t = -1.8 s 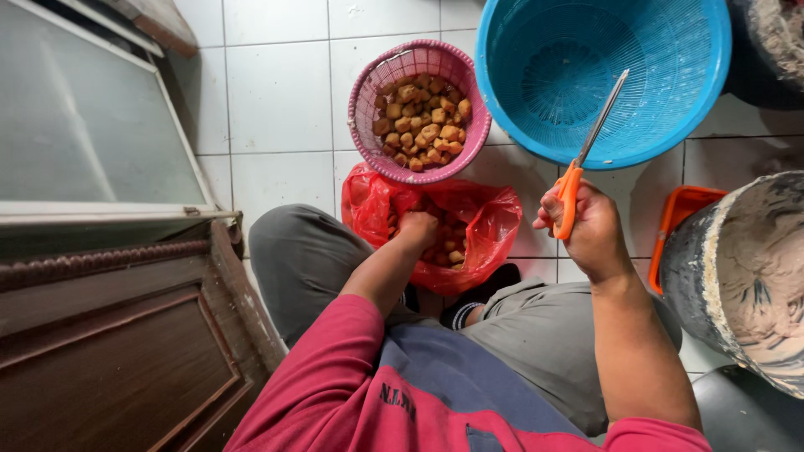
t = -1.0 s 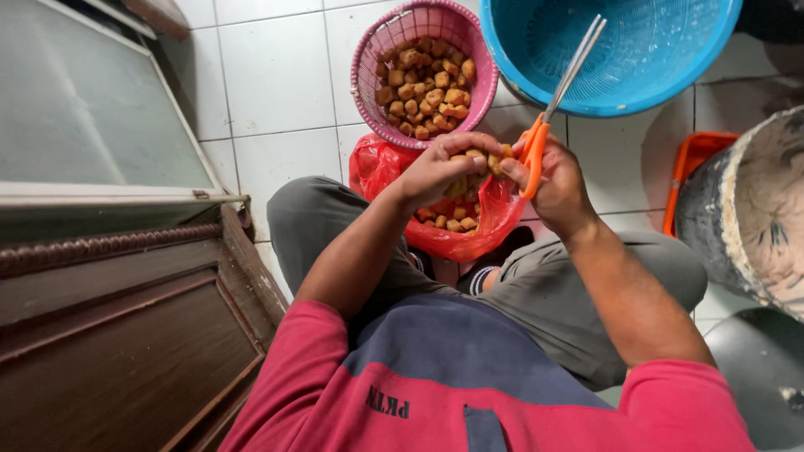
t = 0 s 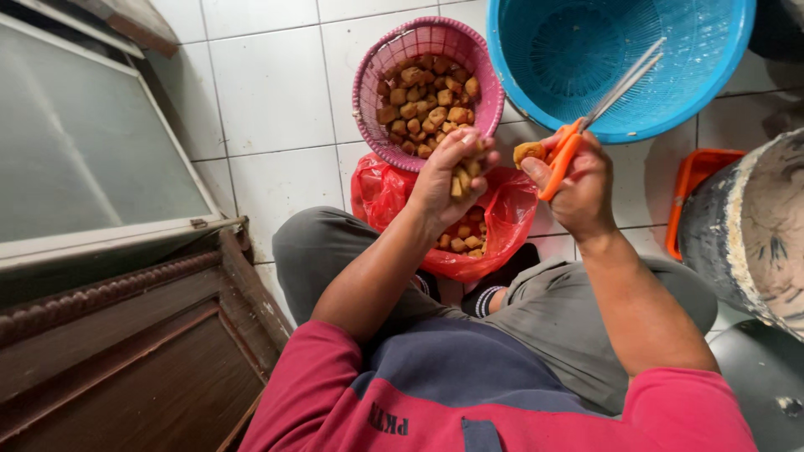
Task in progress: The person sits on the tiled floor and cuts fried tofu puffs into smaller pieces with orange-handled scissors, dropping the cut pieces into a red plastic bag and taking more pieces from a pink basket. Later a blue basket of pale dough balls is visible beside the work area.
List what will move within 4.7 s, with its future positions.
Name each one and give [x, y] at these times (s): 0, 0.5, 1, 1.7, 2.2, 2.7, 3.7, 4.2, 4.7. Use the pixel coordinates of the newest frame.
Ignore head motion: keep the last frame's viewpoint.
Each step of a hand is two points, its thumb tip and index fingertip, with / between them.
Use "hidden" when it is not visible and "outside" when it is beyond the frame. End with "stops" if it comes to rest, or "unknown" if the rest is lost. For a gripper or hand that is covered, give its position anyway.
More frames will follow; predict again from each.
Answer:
orange-handled scissors: [582, 126] [550, 141] [507, 205] [505, 210] [510, 211] [506, 203] [577, 150] [605, 143] [520, 197]
handful of fried tofu puffs: [466, 172] [485, 180] [447, 135] [453, 153] [455, 160] [462, 175] [499, 203] [492, 193] [460, 156]
left hand: [469, 139]/[471, 135] [500, 162]/[515, 151] [440, 117]/[449, 96] [449, 136]/[455, 116] [461, 154]/[466, 126] [474, 166]/[484, 152] [508, 167]/[529, 153] [522, 193]/[525, 158] [456, 135]/[469, 118]
right hand: [527, 164]/[544, 147] [508, 171]/[530, 154] [538, 236]/[507, 243] [534, 241]/[507, 250] [545, 249]/[514, 253] [515, 242]/[509, 247] [526, 181]/[545, 169] [543, 175]/[559, 162] [537, 241]/[508, 235]

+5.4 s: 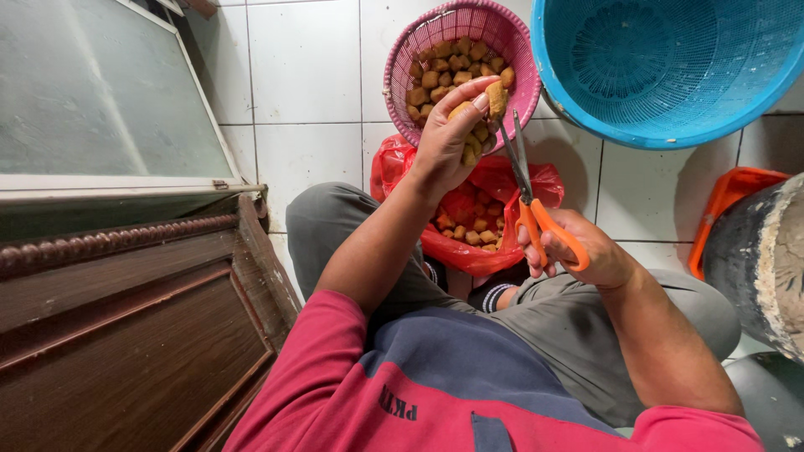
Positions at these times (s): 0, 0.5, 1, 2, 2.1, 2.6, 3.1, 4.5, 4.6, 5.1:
orange-handled scissors: [526, 196] [527, 196] [529, 195] [591, 150] [564, 157] [608, 169] [631, 152] [528, 185] [530, 183] [553, 158]
handful of fried tofu puffs: [480, 126] [481, 127] [489, 138] [499, 152] [508, 164] [507, 166] [530, 175] [493, 125] [496, 131] [452, 108]
left hand: [481, 97]/[494, 78] [491, 108]/[497, 89] [494, 116]/[506, 105] [481, 107]/[514, 114] [491, 122]/[516, 129] [504, 131]/[507, 130] [540, 152]/[557, 150] [491, 102]/[505, 88] [497, 109]/[512, 97] [440, 69]/[451, 61]
right hand: [549, 236]/[523, 240] [548, 237]/[524, 239] [550, 239]/[525, 239] [528, 195]/[550, 177] [511, 203]/[536, 184] [534, 197]/[559, 182] [555, 178]/[582, 164] [547, 220]/[521, 229] [551, 220]/[524, 229] [541, 200]/[537, 206]

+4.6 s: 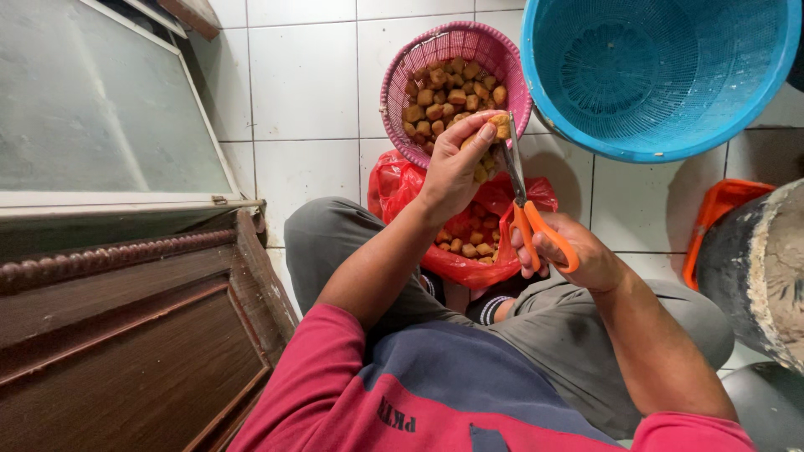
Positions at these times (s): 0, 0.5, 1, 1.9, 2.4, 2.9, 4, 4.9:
orange-handled scissors: [521, 198] [543, 174] [543, 178] [537, 193] [510, 200] [528, 191] [602, 159] [508, 198]
handful of fried tofu puffs: [487, 148] [446, 126] [515, 179] [483, 133] [478, 130] [504, 156] [513, 175] [475, 128]
left hand: [488, 128]/[503, 116] [434, 89]/[445, 82] [498, 149]/[519, 148] [475, 116]/[488, 110] [468, 112]/[481, 100] [501, 145]/[515, 134] [507, 178]/[525, 151] [461, 108]/[482, 113]
right hand: [542, 233]/[517, 243] [532, 215]/[529, 220] [508, 203]/[531, 183] [543, 236]/[518, 228] [523, 232]/[510, 239] [543, 231]/[521, 234] [547, 190]/[568, 182] [523, 233]/[509, 242]

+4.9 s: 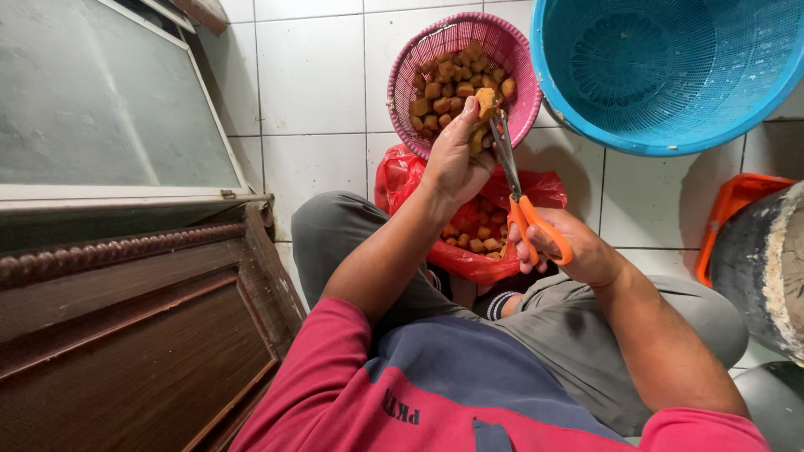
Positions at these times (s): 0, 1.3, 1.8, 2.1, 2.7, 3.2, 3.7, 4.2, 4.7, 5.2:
orange-handled scissors: [515, 192] [547, 175] [519, 199] [533, 191] [657, 150] [741, 151] [693, 145] [623, 143] [616, 140] [579, 150]
handful of fried tofu puffs: [482, 121] [493, 115] [490, 104] [513, 133] [462, 88] hidden hidden hidden hidden hidden
handful of fried tofu puffs: hidden hidden hidden hidden hidden hidden hidden hidden [477, 224] [486, 200]
left hand: [468, 101]/[489, 105] [481, 107]/[493, 79] [475, 105]/[481, 76] [505, 139]/[510, 99] [466, 84]/[429, 58] [449, 222]/[443, 215] [444, 222]/[439, 213] [461, 230]/[462, 221] [476, 244]/[478, 232] [497, 217]/[504, 199]
right hand: [531, 227]/[516, 236] [546, 214]/[534, 218] [529, 235]/[521, 241] [548, 232]/[528, 237] [641, 195]/[630, 203] [701, 197]/[688, 206] [650, 185]/[645, 188] [594, 183]/[591, 189] [586, 182]/[582, 186] [563, 193]/[561, 193]

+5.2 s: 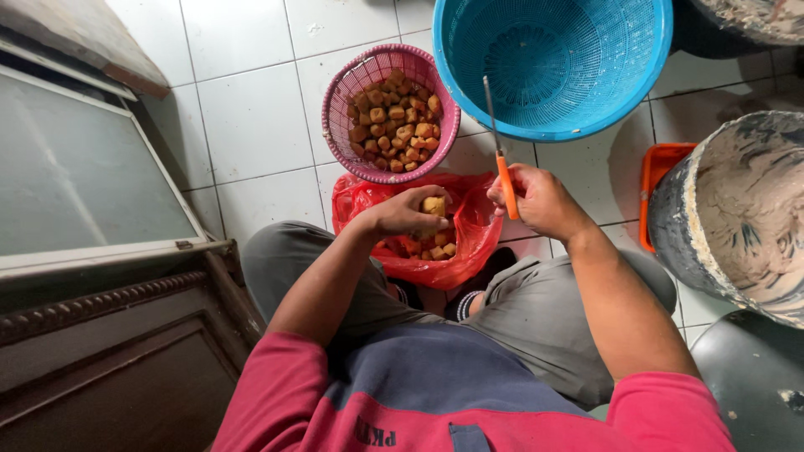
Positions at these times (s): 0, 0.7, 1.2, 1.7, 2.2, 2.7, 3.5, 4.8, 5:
orange-handled scissors: [499, 152] [511, 138] [483, 178] [465, 199] [460, 203] [458, 191] [481, 160] [492, 143] [532, 132]
handful of fried tofu puffs: [432, 211] [441, 184] [454, 201] [414, 154] [410, 155] [421, 164] [376, 128] [445, 183] [463, 185]
left hand: [444, 225]/[449, 207] [438, 176]/[446, 160] [463, 185]/[472, 177] [401, 135]/[415, 129] [402, 138]/[415, 132] [423, 153]/[431, 145] [378, 115]/[379, 115] [436, 155]/[453, 163] [458, 172]/[474, 166]
right hand: [493, 192]/[493, 192] [476, 189]/[484, 167] [467, 198]/[477, 173] [480, 230]/[476, 239] [478, 233]/[474, 242] [467, 227]/[461, 231] [480, 197]/[481, 203] [464, 193]/[477, 180] [491, 177]/[503, 159]

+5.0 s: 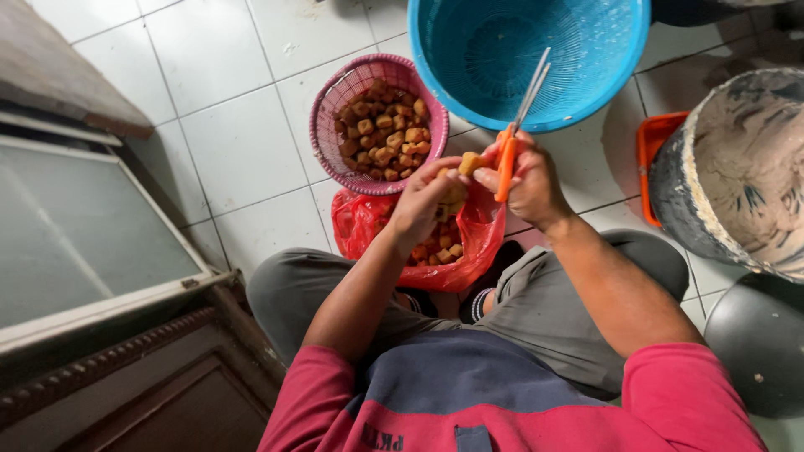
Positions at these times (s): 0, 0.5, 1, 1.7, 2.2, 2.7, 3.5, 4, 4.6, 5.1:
orange-handled scissors: [515, 126] [501, 132] [464, 196] [459, 188] [484, 151] [502, 135] [450, 197] [463, 186] [491, 150] [513, 131]
handful of fried tofu puffs: [454, 186] [442, 175] [404, 154] [423, 171] [401, 153] [455, 185] [404, 155] [433, 171] [426, 171] [465, 187]
left hand: [447, 174]/[462, 166] [435, 157]/[449, 152] [390, 139]/[405, 130] [426, 161]/[436, 157] [368, 129]/[401, 122] [457, 172]/[469, 166] [385, 132]/[406, 129] [424, 154]/[442, 147] [401, 135]/[436, 131] [468, 174]/[482, 161]
right hand: [480, 175]/[490, 156] [474, 191]/[475, 169] [486, 229]/[480, 235] [475, 226]/[473, 231] [459, 202]/[468, 184] [473, 181]/[487, 167] [469, 225]/[466, 236] [483, 216]/[471, 225] [465, 200]/[473, 184] [477, 174]/[491, 162]

